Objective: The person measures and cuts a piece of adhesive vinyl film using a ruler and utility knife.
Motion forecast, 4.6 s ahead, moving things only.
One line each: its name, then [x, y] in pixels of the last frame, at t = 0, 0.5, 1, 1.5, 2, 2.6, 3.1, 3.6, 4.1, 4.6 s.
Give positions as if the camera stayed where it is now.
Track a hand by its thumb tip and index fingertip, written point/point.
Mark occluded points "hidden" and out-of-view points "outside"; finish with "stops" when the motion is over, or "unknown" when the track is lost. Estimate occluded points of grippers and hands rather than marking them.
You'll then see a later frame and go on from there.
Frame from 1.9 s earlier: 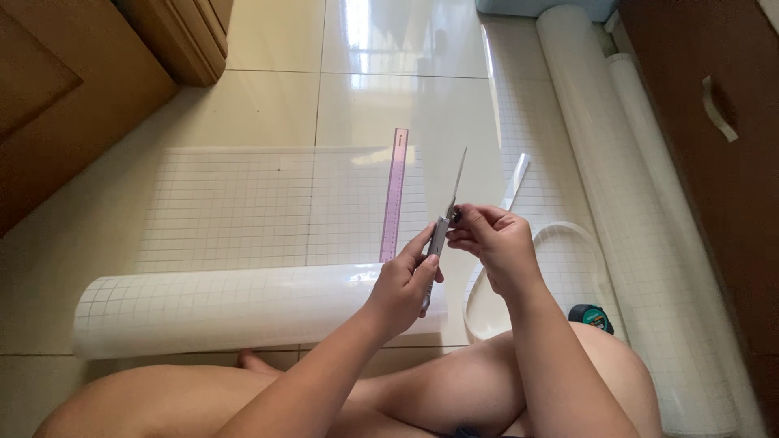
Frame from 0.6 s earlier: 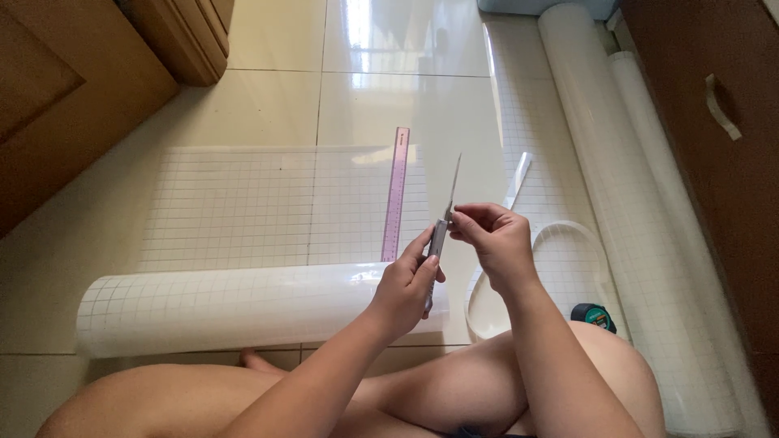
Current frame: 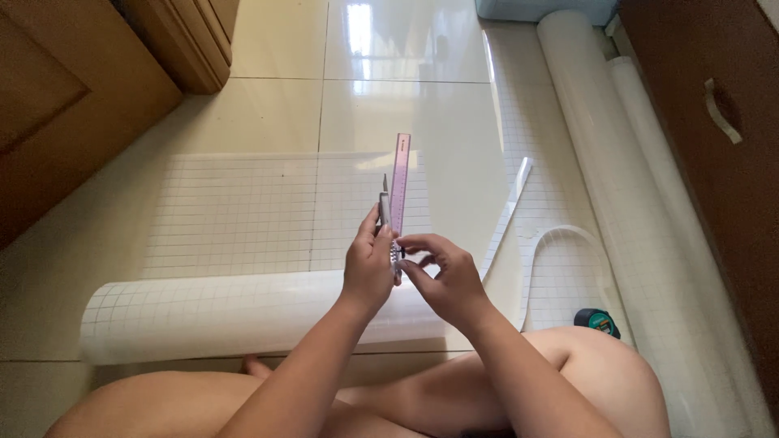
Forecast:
grey utility knife: [388, 231] [411, 234] stops
left hand: [387, 227]/[381, 205] [406, 242]/[405, 210] [409, 244]/[406, 212] [404, 241]/[402, 213] [401, 241]/[398, 211] [409, 246]/[405, 215] [405, 242]/[402, 211] stops
right hand: [400, 264]/[399, 242] [423, 253]/[416, 222] [426, 248]/[416, 220] [426, 254]/[417, 221] [423, 258]/[419, 216] [427, 250]/[419, 218] [422, 261]/[418, 218] [424, 253]/[420, 217] [427, 254]/[418, 217] [422, 260]/[417, 216]

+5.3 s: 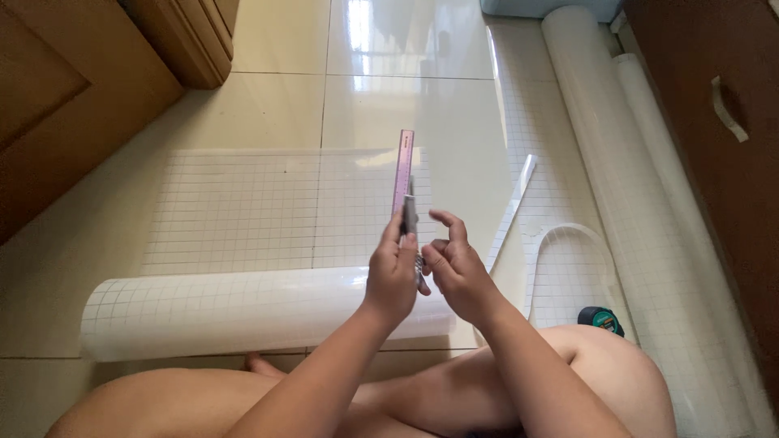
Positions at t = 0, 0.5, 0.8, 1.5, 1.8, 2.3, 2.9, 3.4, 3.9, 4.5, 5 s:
grey utility knife: [411, 231] [412, 229] [410, 228] [459, 241] [459, 243] [462, 250] [460, 241] [462, 244] [470, 242] [494, 216] [514, 211]
pink plastic ruler: [403, 176] [403, 176] [403, 176] [403, 176] [403, 176] [403, 176] [403, 176] [417, 182] [409, 182] [412, 199] [419, 217]
left hand: [409, 235]/[404, 206] [408, 238]/[403, 208] [408, 240]/[404, 209] [409, 254]/[402, 237] [409, 262]/[401, 245] [410, 268]/[402, 248] [428, 252]/[420, 232] [404, 246]/[392, 235] [390, 256]/[380, 261] [362, 248]/[365, 243] [359, 250]/[357, 242]
right hand: [428, 247]/[427, 214] [421, 247]/[415, 272] [417, 243]/[414, 269] [463, 255]/[474, 263] [465, 268]/[477, 269] [554, 225]/[569, 235] [452, 267]/[479, 266] [454, 260]/[481, 253] [467, 263]/[489, 256] [502, 220]/[514, 210] [524, 219]/[533, 207]

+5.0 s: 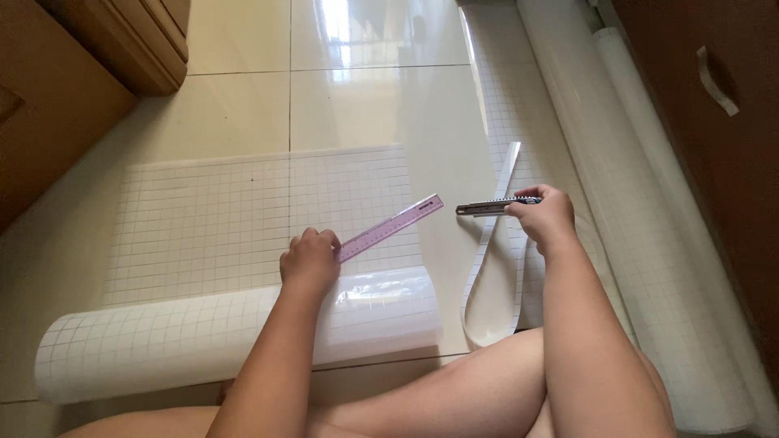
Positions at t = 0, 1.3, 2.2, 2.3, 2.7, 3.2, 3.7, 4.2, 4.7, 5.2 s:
grey utility knife: [495, 207] [474, 218] [492, 205] [490, 206] [483, 204] [480, 203] [471, 216] [463, 183] [371, 202] [374, 220]
pink plastic ruler: [388, 227] [389, 238] [400, 236] [400, 237] [398, 236] [399, 236] [399, 237] [397, 226] [345, 133] [368, 158]
left hand: [336, 259]/[334, 250] [334, 262]/[341, 249] [344, 265]/[350, 255] [345, 265]/[349, 255] [344, 269]/[349, 256] [345, 268]/[350, 256] [346, 268]/[353, 251] [346, 254]/[355, 244] [392, 198]/[390, 211] [398, 217]/[414, 216]
right hand: [506, 214]/[515, 201] [490, 223]/[496, 209] [501, 207]/[505, 193] [499, 209]/[503, 195] [491, 205]/[495, 191] [487, 206]/[492, 190] [487, 220]/[491, 207] [479, 192]/[486, 178] [380, 233]/[390, 221] [383, 257]/[397, 245]

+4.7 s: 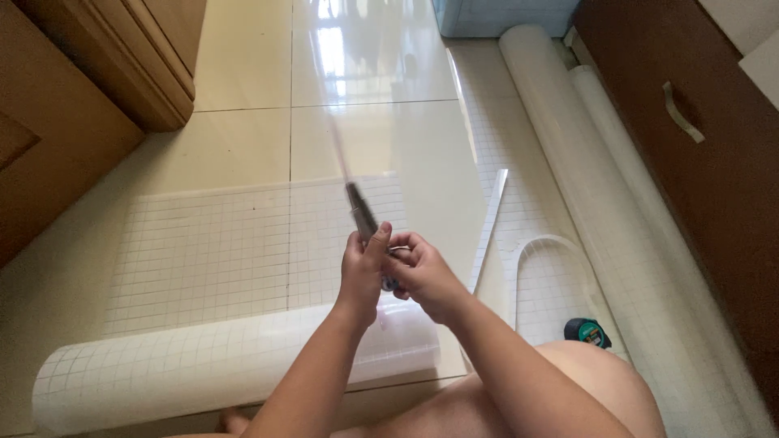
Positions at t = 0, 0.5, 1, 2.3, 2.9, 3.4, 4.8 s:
grey utility knife: [368, 227] [371, 243] [419, 256] hidden hidden hidden hidden
pink plastic ruler: [343, 164] [364, 186] [399, 188] outside hidden hidden hidden
long narrow vinyl strip: [486, 240] [486, 240] [486, 240] [486, 240] [486, 240] [486, 240] [412, 284]
left hand: [387, 223]/[385, 236] [394, 241]/[408, 240] [419, 249]/[440, 228] [769, 430]/[776, 400] [686, 377]/[687, 351] [422, 256]/[425, 248] [421, 233]/[450, 224]
right hand: [376, 257]/[385, 245] [380, 279]/[393, 268] [432, 278]/[429, 280] unknown

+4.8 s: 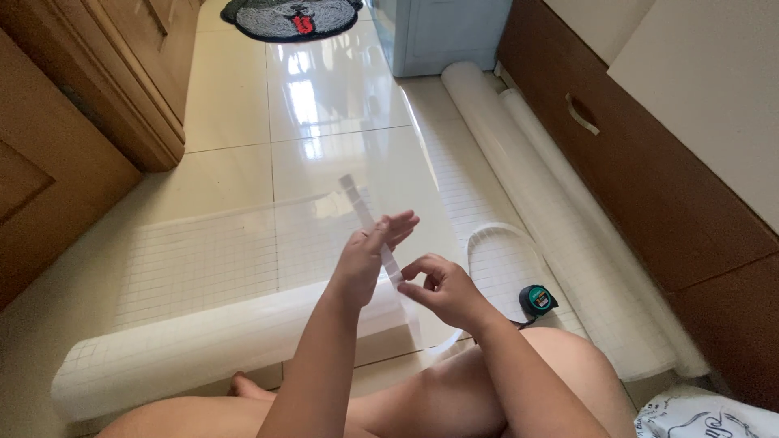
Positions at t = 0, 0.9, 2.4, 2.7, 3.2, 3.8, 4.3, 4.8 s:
long narrow vinyl strip: [385, 253] [443, 259] [442, 260] [448, 260] [433, 250] [386, 233] [406, 235] [405, 234]
left hand: [388, 213]/[411, 208] [436, 277]/[457, 277] [438, 274]/[447, 280] [447, 269]/[460, 277] [404, 226]/[427, 222] [368, 219]/[387, 204] [413, 234]/[430, 223] [413, 232]/[429, 227]
right hand: [401, 286]/[400, 276] [477, 235]/[464, 213] [470, 267]/[439, 230] [451, 260]/[432, 232] [427, 263]/[429, 257] [445, 248]/[444, 235] [416, 249]/[423, 248] [416, 244]/[419, 243]

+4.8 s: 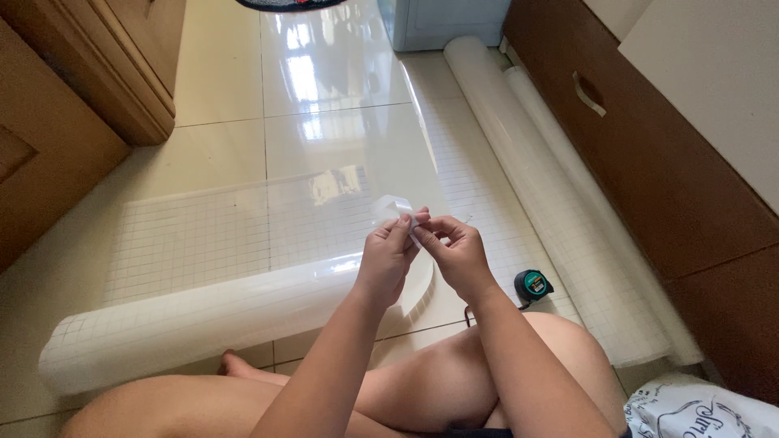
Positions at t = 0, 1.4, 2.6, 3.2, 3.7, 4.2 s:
long narrow vinyl strip: [399, 215] [389, 219] [425, 245] [370, 210] [389, 213] [448, 248]
left hand: [408, 214]/[425, 209] [360, 193]/[395, 193] [430, 243]/[451, 237] [316, 196]/[346, 177] [300, 201]/[362, 187] [418, 257]/[458, 255]
right hand: [411, 226]/[414, 226] [396, 254]/[399, 265] [429, 245]/[423, 239] [427, 241]/[420, 258] [453, 227]/[449, 247] [457, 239]/[435, 221]

